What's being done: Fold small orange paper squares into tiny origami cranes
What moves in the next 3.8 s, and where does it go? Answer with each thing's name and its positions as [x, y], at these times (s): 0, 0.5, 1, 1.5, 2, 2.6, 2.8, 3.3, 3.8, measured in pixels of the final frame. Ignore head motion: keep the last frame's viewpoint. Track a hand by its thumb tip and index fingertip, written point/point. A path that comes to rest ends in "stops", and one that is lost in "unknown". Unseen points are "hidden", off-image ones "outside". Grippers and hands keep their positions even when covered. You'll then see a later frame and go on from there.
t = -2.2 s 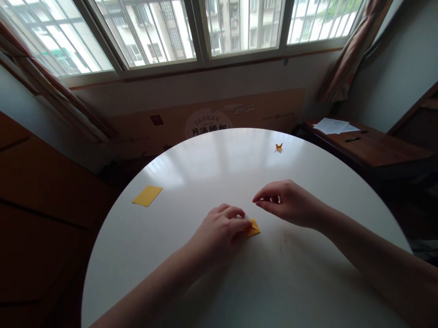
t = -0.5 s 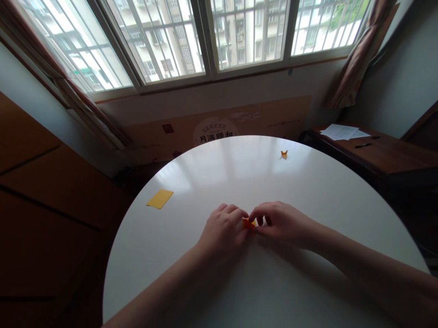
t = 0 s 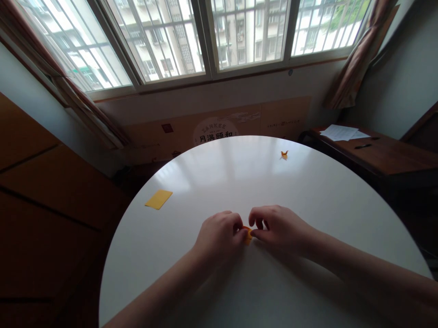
partly folded orange origami paper: [247, 234] [243, 233] [249, 231] [253, 235] [253, 233] [253, 231] [254, 232] [254, 234] [257, 234]
left hand: [242, 231]/[241, 235] [237, 225]/[231, 243] [241, 229]/[240, 246] [242, 240]/[262, 247] [250, 252]/[258, 259] [249, 258]/[258, 254] [249, 257]/[258, 254] [249, 259]/[259, 258] [252, 262]/[263, 246]
right hand: [255, 232]/[251, 230] [250, 242]/[247, 243] [251, 238]/[254, 240] [259, 240]/[256, 245] [260, 237]/[259, 241] [259, 234]/[260, 239] [261, 234]/[260, 239] [263, 234]/[261, 238] [266, 230]/[265, 235]

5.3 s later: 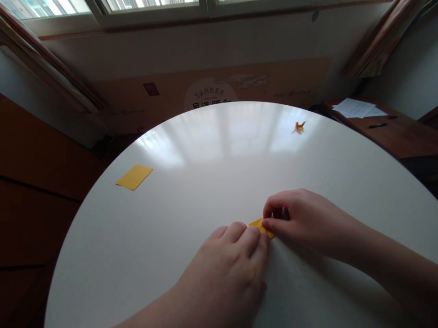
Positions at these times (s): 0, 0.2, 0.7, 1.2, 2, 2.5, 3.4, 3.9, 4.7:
left hand: [261, 276]/[270, 248] [262, 280]/[267, 248] [262, 282]/[266, 248] [260, 276]/[267, 247] [265, 282]/[269, 248] [277, 288]/[267, 231] [279, 285]/[267, 233] [278, 285]/[268, 242] [278, 290]/[268, 244]
right hand: [266, 223]/[269, 229] [265, 221]/[268, 229] [269, 223]/[273, 228] [265, 215]/[270, 219] [265, 216]/[271, 219] [271, 225]/[265, 231] [263, 215]/[255, 223] [265, 218]/[260, 230] [274, 229]/[275, 241]

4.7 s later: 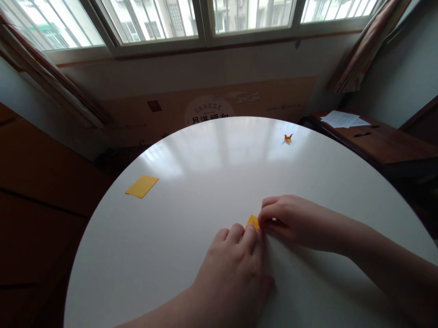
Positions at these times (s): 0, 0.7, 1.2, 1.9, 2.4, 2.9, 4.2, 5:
partly folded orange origami paper: [253, 222] [254, 224] [254, 225] [253, 224] [257, 225] [260, 230] [249, 212] [247, 213]
left hand: [272, 276]/[263, 240] [271, 284]/[264, 241] [271, 281]/[263, 247] [271, 279]/[262, 252] [273, 283]/[264, 243] [251, 242]/[252, 231] [253, 214]/[248, 219] [250, 215]/[246, 220]
right hand: [267, 225]/[268, 236] [272, 231]/[275, 241] [269, 231]/[269, 242] [264, 226]/[261, 235] [261, 213]/[254, 216] [263, 221]/[256, 222] [250, 211]/[257, 213] [250, 212]/[256, 225]

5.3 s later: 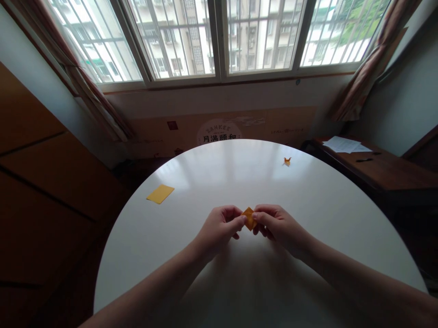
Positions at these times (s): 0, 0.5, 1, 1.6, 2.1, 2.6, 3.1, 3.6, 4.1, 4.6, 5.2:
partly folded orange origami paper: [249, 219] [247, 216] [247, 213] [250, 218] [254, 221] [254, 223] [250, 223] [253, 231] [253, 224] [254, 228] [249, 221]
left hand: [252, 218]/[247, 225] [255, 225]/[254, 228] [252, 224]/[253, 231] [251, 217]/[247, 221] [250, 217]/[251, 224] [254, 219]/[251, 226] [251, 219]/[249, 226] [252, 224]/[249, 233] [251, 222]/[251, 228] [246, 222]/[247, 229] [248, 218]/[247, 225]

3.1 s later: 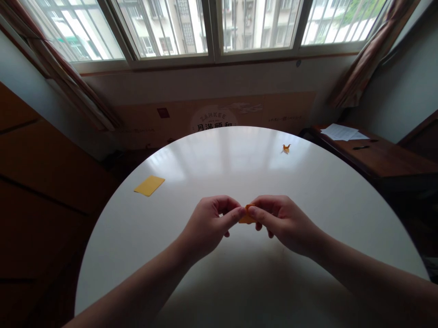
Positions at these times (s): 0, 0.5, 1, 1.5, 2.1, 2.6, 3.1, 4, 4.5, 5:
left hand: [247, 211]/[246, 218] [249, 217]/[245, 226] [247, 214]/[248, 221] [243, 215]/[244, 222] [245, 210]/[243, 217] [246, 211]/[242, 214] [248, 206]/[242, 211] [241, 215]/[235, 218] [241, 212]/[236, 215] [239, 211]/[233, 213]
right hand: [246, 209]/[244, 220] [247, 216]/[250, 225] [250, 205]/[250, 218] [249, 213]/[252, 222] [246, 207]/[244, 213] [245, 213]/[246, 215] [244, 207]/[245, 207] [247, 215]/[246, 213] [249, 214]/[247, 215] [248, 213]/[247, 211]

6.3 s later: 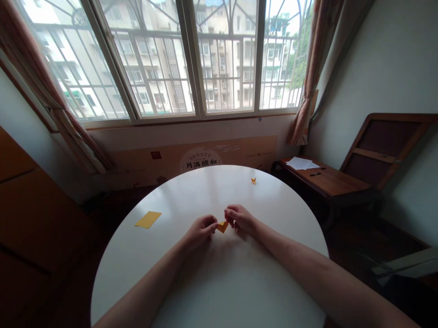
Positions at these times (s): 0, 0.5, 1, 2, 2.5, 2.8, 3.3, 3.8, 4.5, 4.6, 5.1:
left hand: [222, 224]/[216, 229] [222, 224]/[218, 228] [221, 223]/[218, 227] [223, 222]/[221, 226] [222, 221]/[221, 226] [223, 224]/[222, 227] [221, 218]/[221, 223] [222, 221]/[220, 221] [218, 217]/[216, 217] [217, 218]/[218, 219] [218, 219]/[220, 221]
right hand: [222, 214]/[223, 219] [222, 214]/[222, 217] [222, 215]/[223, 219] [223, 222]/[222, 226] stops

